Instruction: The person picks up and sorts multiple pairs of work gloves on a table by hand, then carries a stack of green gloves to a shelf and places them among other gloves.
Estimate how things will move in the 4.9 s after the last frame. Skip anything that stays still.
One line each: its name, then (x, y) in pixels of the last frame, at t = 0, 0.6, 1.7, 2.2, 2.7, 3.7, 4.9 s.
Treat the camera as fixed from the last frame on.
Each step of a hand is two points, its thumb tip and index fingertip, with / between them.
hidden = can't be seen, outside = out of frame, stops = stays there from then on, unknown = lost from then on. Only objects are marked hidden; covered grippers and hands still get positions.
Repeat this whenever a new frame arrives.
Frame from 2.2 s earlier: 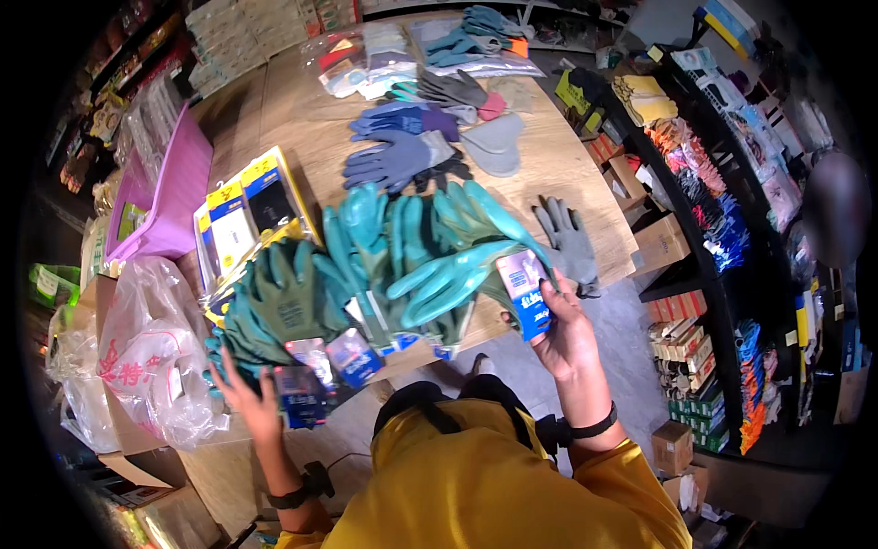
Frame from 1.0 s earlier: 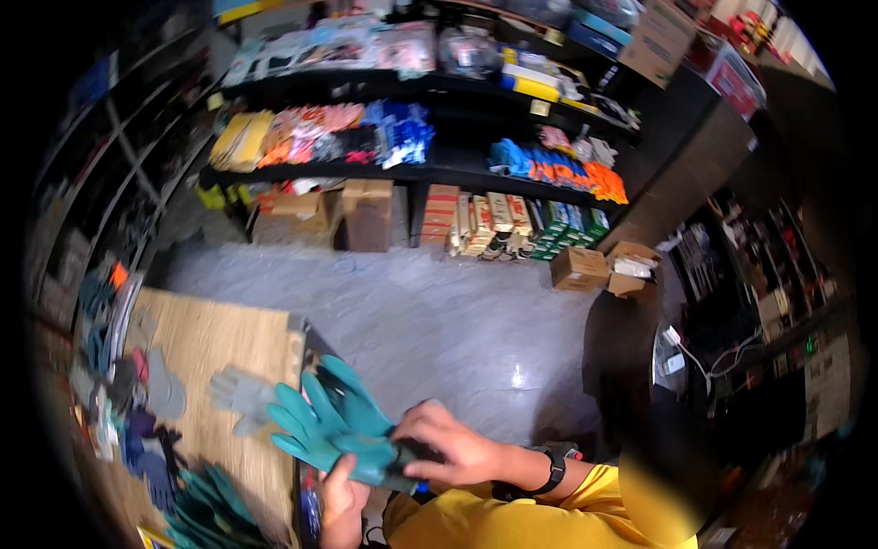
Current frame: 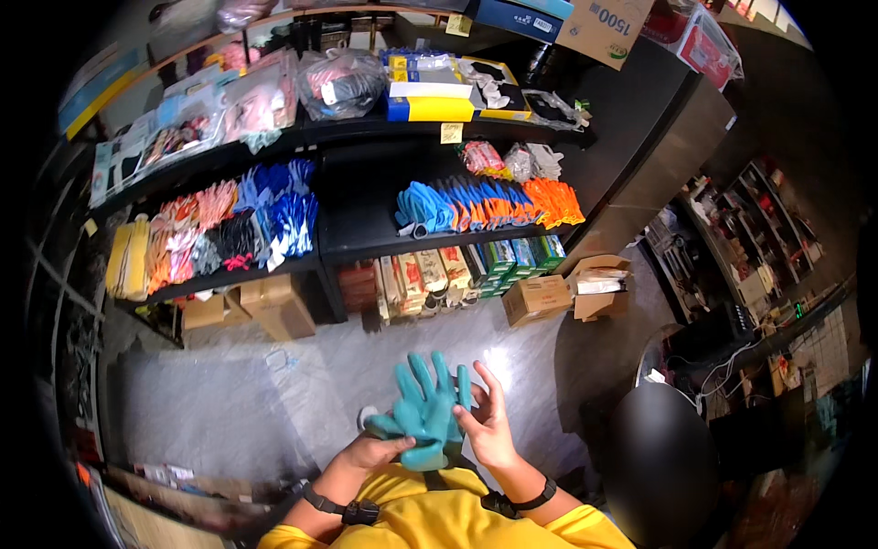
pair of green work gloves: (427, 409) (378, 288) (402, 221) (397, 212) (407, 217) hidden hidden
left hand: (414, 439)/(424, 413) (377, 297)/(368, 280) (331, 266)/(334, 273) (332, 263)/(336, 271) (331, 285)/(332, 292) (331, 516)/(344, 505) unknown
right hand: (455, 411)/(476, 367) (371, 313)/(377, 291) (409, 229)/(412, 214) (399, 231)/(402, 215) (407, 239)/(398, 229) (290, 432)/(292, 418) unknown

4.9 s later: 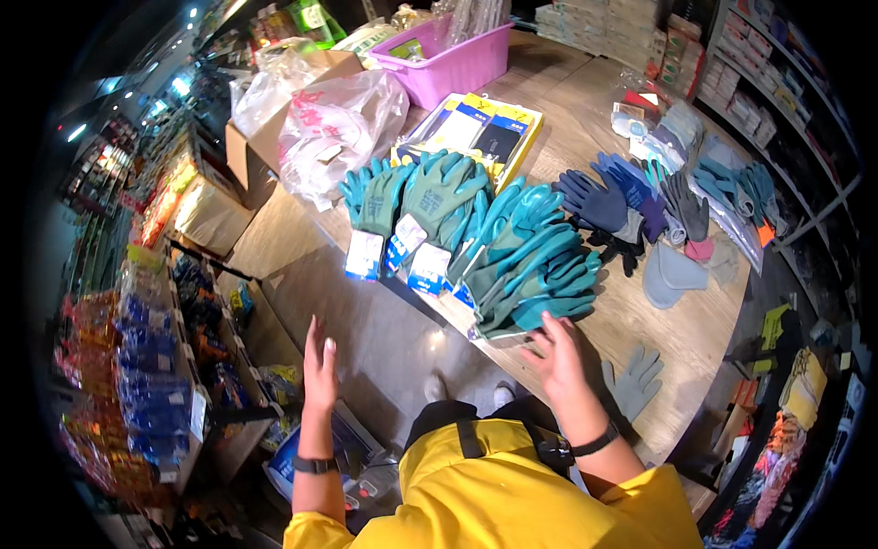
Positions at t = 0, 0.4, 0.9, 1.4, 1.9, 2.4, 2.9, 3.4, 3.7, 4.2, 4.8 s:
large stack of green work gloves: (473, 240) (457, 226) (438, 231) (451, 229) (512, 286) (479, 242) (484, 231) (487, 246) (504, 249) (532, 342) (585, 546)
left hand: (331, 339)/(319, 318) (360, 208)/(366, 205) (390, 259)/(380, 234) (418, 274)/(428, 238) (465, 308)/(485, 240) (432, 277)/(444, 245) (437, 270)/(449, 249) (444, 294)/(453, 270) (462, 290)/(477, 267) (499, 360)/(528, 350) (527, 526)/(556, 520)
right hand: (547, 315)/(550, 309) (511, 280)/(568, 270) (445, 278)/(515, 246) (445, 278)/(512, 254) (469, 313)/(524, 301) (469, 295)/(522, 285) (470, 276)/(539, 257) (476, 298)/(546, 264) (478, 301)/(563, 283) (459, 376)/(528, 369) outside

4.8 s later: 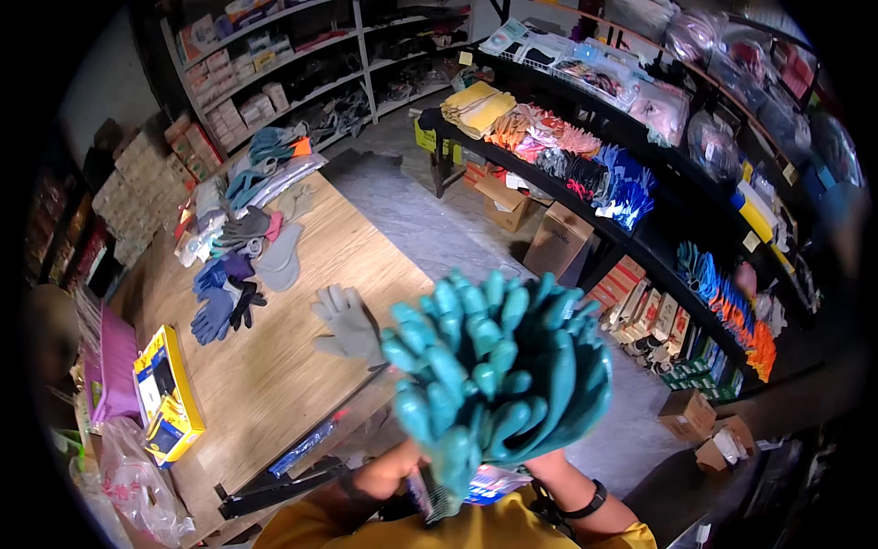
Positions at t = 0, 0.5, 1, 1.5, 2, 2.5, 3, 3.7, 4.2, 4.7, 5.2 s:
large stack of green work gloves: (494, 373) (623, 304) (649, 232) (632, 212) (591, 148) (596, 159) stops
pair of green work gloves: hidden hidden hidden hidden hidden hidden (628, 175) (663, 169) (699, 200) (707, 206) (699, 211)
left hand: (477, 431)/(485, 398) (588, 343)/(587, 317) (624, 266)/(614, 238) (619, 236)/(609, 226) (586, 181)/(580, 176) (576, 165)/(569, 158) (576, 158)/(562, 153) (629, 170)/(628, 171) (667, 211)/(667, 225) (668, 197)/(671, 205) (676, 219)/(670, 209)
right hand: (493, 451)/(518, 394) (608, 358)/(628, 328) (644, 263)/(662, 265) (638, 234)/(647, 233) (601, 154)/(616, 146) (618, 169)/(632, 174) (621, 185)/(625, 192) (654, 194)/(658, 194) (681, 216)/(688, 220) (699, 231)/(696, 230) (682, 252)/(685, 245)

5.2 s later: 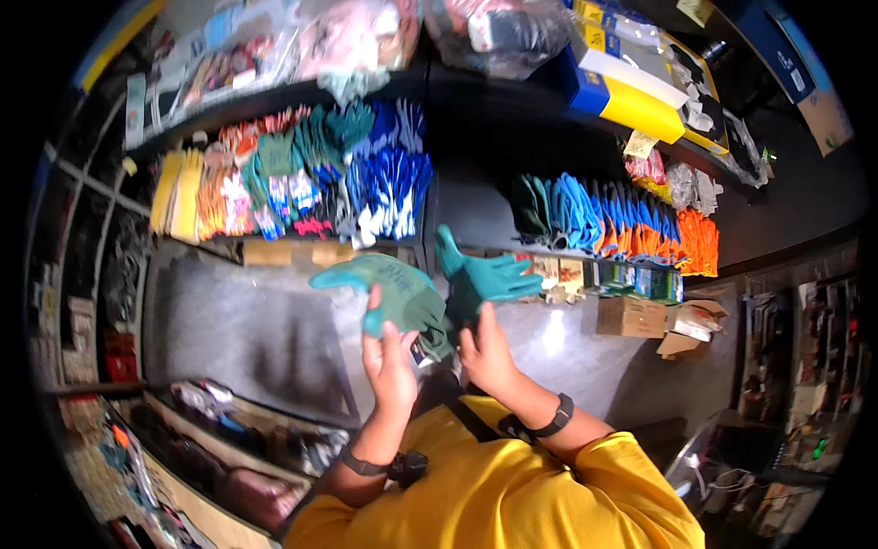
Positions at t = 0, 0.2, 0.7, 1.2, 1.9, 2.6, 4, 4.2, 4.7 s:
pair of green work gloves: (439, 295) (451, 324) (491, 257) (520, 208) stops
small bunch of green work gloves: hidden hidden hidden hidden hidden (324, 160) (392, 189) (442, 200) (491, 220)
left hand: (404, 324)/(389, 290) (468, 377)/(437, 321) (456, 341)/(440, 308) (472, 341)/(448, 316) (396, 321)/(389, 309) (259, 245)/(264, 243) (391, 208)/(408, 218) (441, 212)/(449, 220) (498, 232)/(485, 228)
right hand: (461, 332)/(467, 302) (444, 384)/(449, 334) (491, 270)/(494, 242) (524, 234)/(530, 216) (514, 244)/(516, 228) (322, 187)/(339, 165) (382, 269)/(390, 236) (463, 290)/(474, 251) (542, 298)/(553, 282)

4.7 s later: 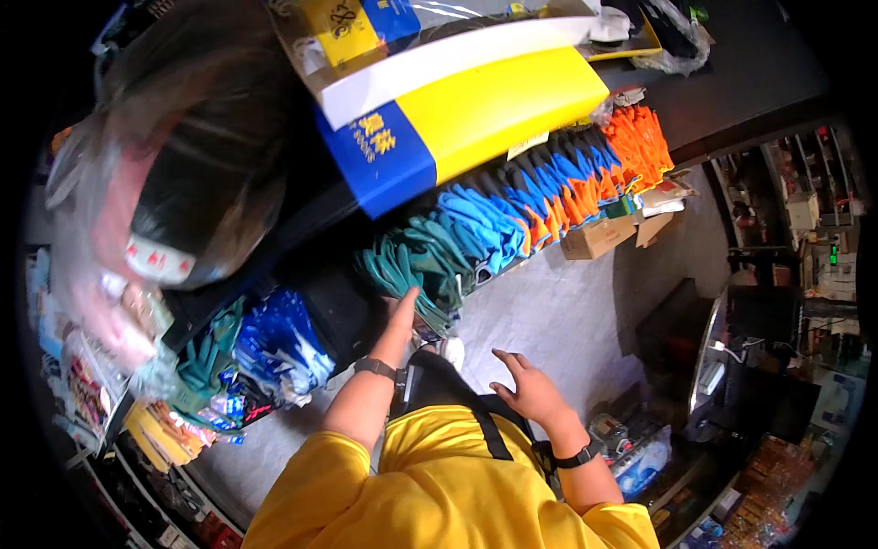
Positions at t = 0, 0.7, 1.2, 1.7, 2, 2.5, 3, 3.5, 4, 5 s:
small bunch of green work gloves: (398, 279) (415, 260) (402, 270) (411, 255) (422, 259) (412, 264) stops
tagged bunch of green work gloves: hidden hidden hidden hidden hidden (199, 418) (200, 413) (209, 400) (185, 422) (180, 406)
tagged pair of green work gloves: hidden hidden hidden hidden hidden hidden (210, 378) (214, 378) (207, 356) (210, 364)
left hand: (413, 287)/(397, 281) (446, 262)/(428, 261) (433, 278)/(388, 267) (447, 281)/(405, 252) (429, 275)/(414, 249) (393, 326)/(391, 323) (228, 429)/(236, 427) (244, 420)/(245, 421) (209, 434)/(209, 422) (200, 413)/(196, 401)
right hand: (496, 384)/(499, 354) (537, 329)/(535, 288) (580, 306)/(569, 275) (573, 326)/(560, 300) (555, 327)/(541, 307) (442, 357)/(445, 349) (258, 417)/(261, 406) (233, 399)/(241, 380) (229, 364)/(231, 339) (239, 378)/(240, 357)

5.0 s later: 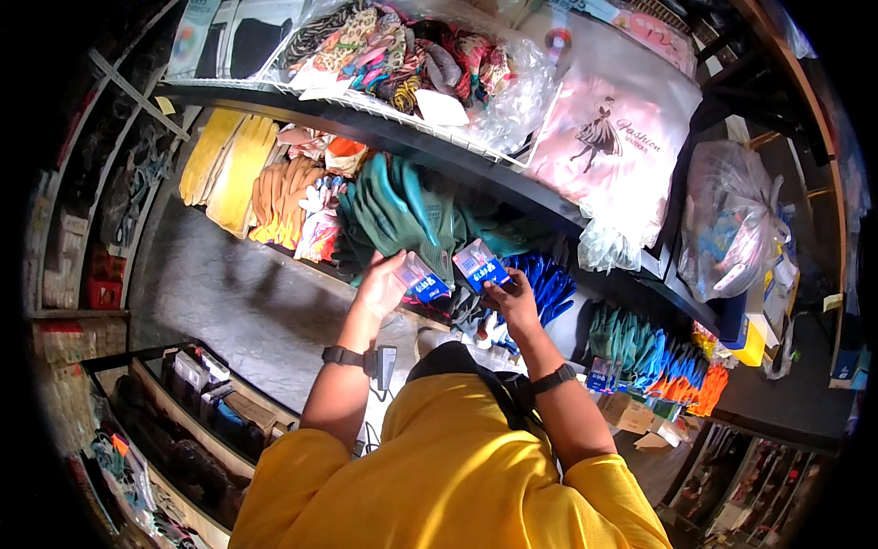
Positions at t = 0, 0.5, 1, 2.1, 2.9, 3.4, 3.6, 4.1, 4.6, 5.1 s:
tagged bunch of green work gloves: (391, 220) (390, 238) (406, 237) (423, 243) (392, 256) (418, 320) (464, 357) (521, 410) (497, 404) (423, 425)
tagged pair of green work gloves: (460, 236) (460, 242) (469, 243) (469, 243) (473, 253) (575, 315) (603, 370) (655, 401) (661, 399) (561, 420)
left hand: (405, 252)/(404, 236) (396, 262)/(400, 258) (401, 257)/(417, 259) (427, 273)/(413, 258) (381, 289)/(402, 289) (418, 345)/(435, 336) (468, 385)/(481, 367) (515, 429)/(526, 414) (497, 425)/(510, 409) (448, 469)/(472, 406)
right hand: (487, 282)/(500, 271) (492, 292)/(501, 282) (433, 308)/(444, 271) (453, 291)/(464, 292) (521, 268)/(527, 265) (597, 344)/(612, 320) (621, 359)/(637, 338) (656, 404)/(664, 399) (661, 398)/(671, 399) (639, 385)/(648, 370)

